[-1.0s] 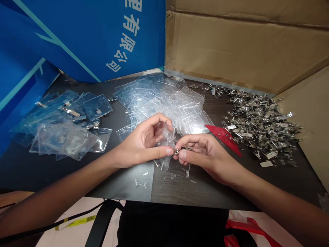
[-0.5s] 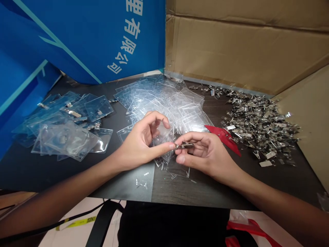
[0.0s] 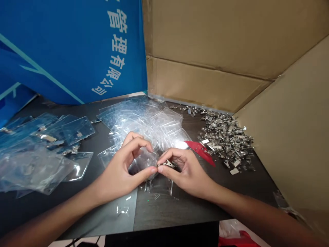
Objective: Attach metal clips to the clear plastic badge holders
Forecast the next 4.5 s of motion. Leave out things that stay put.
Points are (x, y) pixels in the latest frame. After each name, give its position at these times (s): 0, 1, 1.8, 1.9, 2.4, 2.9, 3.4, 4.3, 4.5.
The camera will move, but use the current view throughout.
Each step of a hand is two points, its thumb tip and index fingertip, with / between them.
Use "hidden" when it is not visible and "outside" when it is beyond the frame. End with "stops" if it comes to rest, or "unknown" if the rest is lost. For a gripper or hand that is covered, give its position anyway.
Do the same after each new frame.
clear plastic badge holder: (144, 163) hidden (27, 173) stops
clear plastic badge holder: hidden hidden (134, 132) (135, 133) (133, 132) (123, 128) (144, 145) (151, 155) (150, 156)
metal badge clip: hidden hidden hidden hidden (193, 124) (184, 144) (164, 151) (165, 153) (163, 156)
right hand: (156, 170)/(157, 170) (186, 121)/(185, 116) (193, 122)/(189, 120) (192, 123)/(188, 121) (191, 124)/(187, 121) (173, 139)/(167, 140) (163, 148)/(155, 157) (158, 160)/(154, 167) (156, 164)/(152, 171)

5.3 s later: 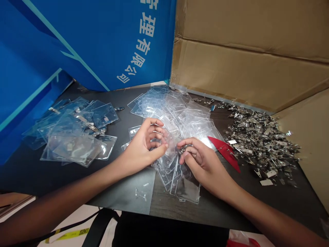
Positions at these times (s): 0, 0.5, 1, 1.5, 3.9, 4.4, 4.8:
clear plastic badge holder: (169, 141) (168, 145) (169, 147) (168, 149) hidden (69, 148) (69, 148)
metal badge clip: (184, 149) (184, 154) (186, 157) (185, 163) hidden hidden (92, 132)
metal badge clip: hidden hidden hidden hidden (229, 139) (224, 139) (220, 139)
left hand: (170, 148)/(163, 129) (173, 151)/(165, 131) (175, 152)/(166, 132) (173, 160)/(172, 130) unknown
right hand: (182, 154)/(177, 149) (179, 154)/(176, 161) (176, 158)/(181, 170) (176, 170)/(172, 168) (229, 141)/(229, 146) (180, 179)/(190, 165) (187, 169)/(189, 162)

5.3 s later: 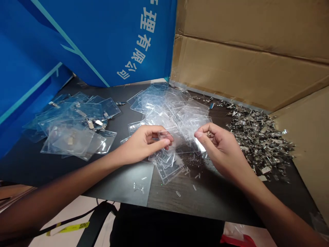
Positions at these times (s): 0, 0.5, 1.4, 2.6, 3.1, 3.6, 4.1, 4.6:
clear plastic badge holder: (177, 148) (170, 144) (174, 145) (169, 141) stops
metal badge clip: (210, 135) (204, 146) hidden (179, 148) (178, 155) (188, 157) (183, 149) (177, 154)
left hand: (173, 142)/(172, 144) (173, 142)/(170, 132) (179, 160)/(168, 148) (169, 141)/(173, 119) (172, 149)/(182, 128) (176, 153)/(181, 130) (175, 147)/(178, 126) (176, 150)/(179, 129)
right hand: (195, 133)/(198, 142) (186, 142)/(183, 152) (183, 156)/(180, 164) (179, 150)/(181, 153) (172, 159)/(178, 165) (173, 158)/(175, 165) (182, 155)/(178, 151) (172, 159)/(176, 159)

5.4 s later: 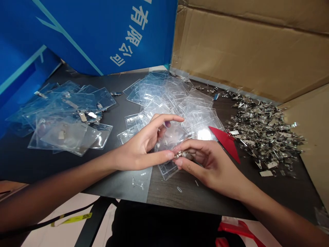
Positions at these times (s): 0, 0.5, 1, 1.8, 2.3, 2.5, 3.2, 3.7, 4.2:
clear plastic badge holder: (171, 139) (168, 136) (168, 135) (167, 141) (99, 99) (69, 114) (58, 135) stops
metal badge clip: (180, 155) (181, 150) (182, 149) (184, 149) hidden hidden hidden hidden hidden
metal badge clip: hidden hidden hidden hidden hidden hidden (232, 109) (218, 119) (197, 135)
left hand: (176, 154)/(184, 122) (178, 150)/(181, 122) (176, 147)/(179, 120) (180, 154)/(183, 127) (128, 99)/(105, 93) (107, 97)/(86, 99) (156, 129)/(166, 115) (167, 135)/(165, 132) (161, 111)/(161, 121)
right hand: (171, 166)/(171, 160) (176, 155)/(169, 155) (174, 155)/(169, 154) (178, 151)/(174, 159) (224, 104)/(216, 99) (211, 108)/(209, 97) (226, 108)/(222, 108) (218, 117)/(206, 113) (185, 134)/(180, 132)

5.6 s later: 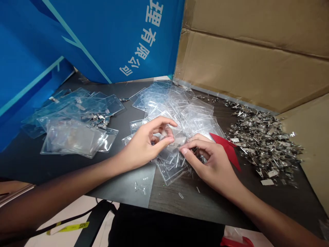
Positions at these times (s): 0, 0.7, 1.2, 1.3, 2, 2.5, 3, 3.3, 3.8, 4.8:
clear plastic badge holder: (172, 139) (175, 137) (178, 150) (175, 147) (175, 139) (173, 142) (172, 138) (170, 136) (171, 141) (168, 146)
metal badge clip: (195, 150) hidden hidden hidden (191, 146) (185, 148) (183, 152) (180, 151) (186, 161) (187, 156)
left hand: (175, 139)/(176, 128) (175, 141)/(170, 135) (184, 166)/(173, 153) (178, 154)/(171, 150) (171, 141)/(171, 125) (177, 146)/(170, 123) (176, 146)/(171, 125) (175, 145)/(177, 120) (178, 159)/(183, 124) (179, 157)/(182, 132)
right hand: (182, 149)/(179, 154) (189, 144)/(183, 141) (182, 148)/(180, 153) (181, 151)/(177, 154) (193, 141)/(182, 141) (179, 151)/(182, 152) (177, 156)/(180, 158) (178, 155)/(175, 153) (174, 171)/(177, 153) (183, 156)/(183, 159)

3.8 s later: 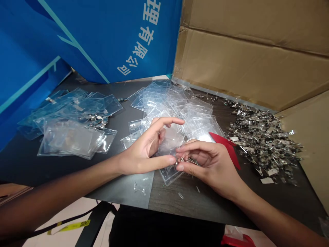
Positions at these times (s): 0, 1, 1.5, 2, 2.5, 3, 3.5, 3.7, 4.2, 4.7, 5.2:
clear plastic badge holder: (170, 141) (167, 146) (103, 85) (85, 110) (62, 142) stops
metal badge clip: (185, 161) (186, 156) (119, 107) hidden hidden hidden hidden hidden hidden hidden hidden
clear plastic badge holder: hidden hidden hidden (163, 140) (166, 137) (160, 133) (165, 159) (169, 146) (171, 143) (177, 147) (170, 141)
metal badge clip: hidden hidden hidden hidden (255, 121) (219, 127) (193, 153) (198, 148) (188, 155) (198, 142) (202, 149)
left hand: (178, 159)/(182, 124) (178, 157)/(181, 132) (127, 90)/(114, 69) (107, 98)/(87, 98) (162, 138)/(170, 127) (154, 110)/(154, 114) (180, 148)/(172, 154) (168, 124)/(174, 126) (181, 156)/(179, 125) (175, 147)/(174, 155) (183, 161)/(174, 145)
right hand: (173, 172)/(177, 153) (182, 156)/(182, 159) (238, 132)/(228, 127) (250, 133)/(243, 131) (261, 126)/(252, 123) (222, 127)/(213, 131) (176, 156)/(179, 161) (180, 151)/(187, 157) (182, 155)/(188, 175) (189, 142)/(189, 146) (184, 147)/(182, 151)

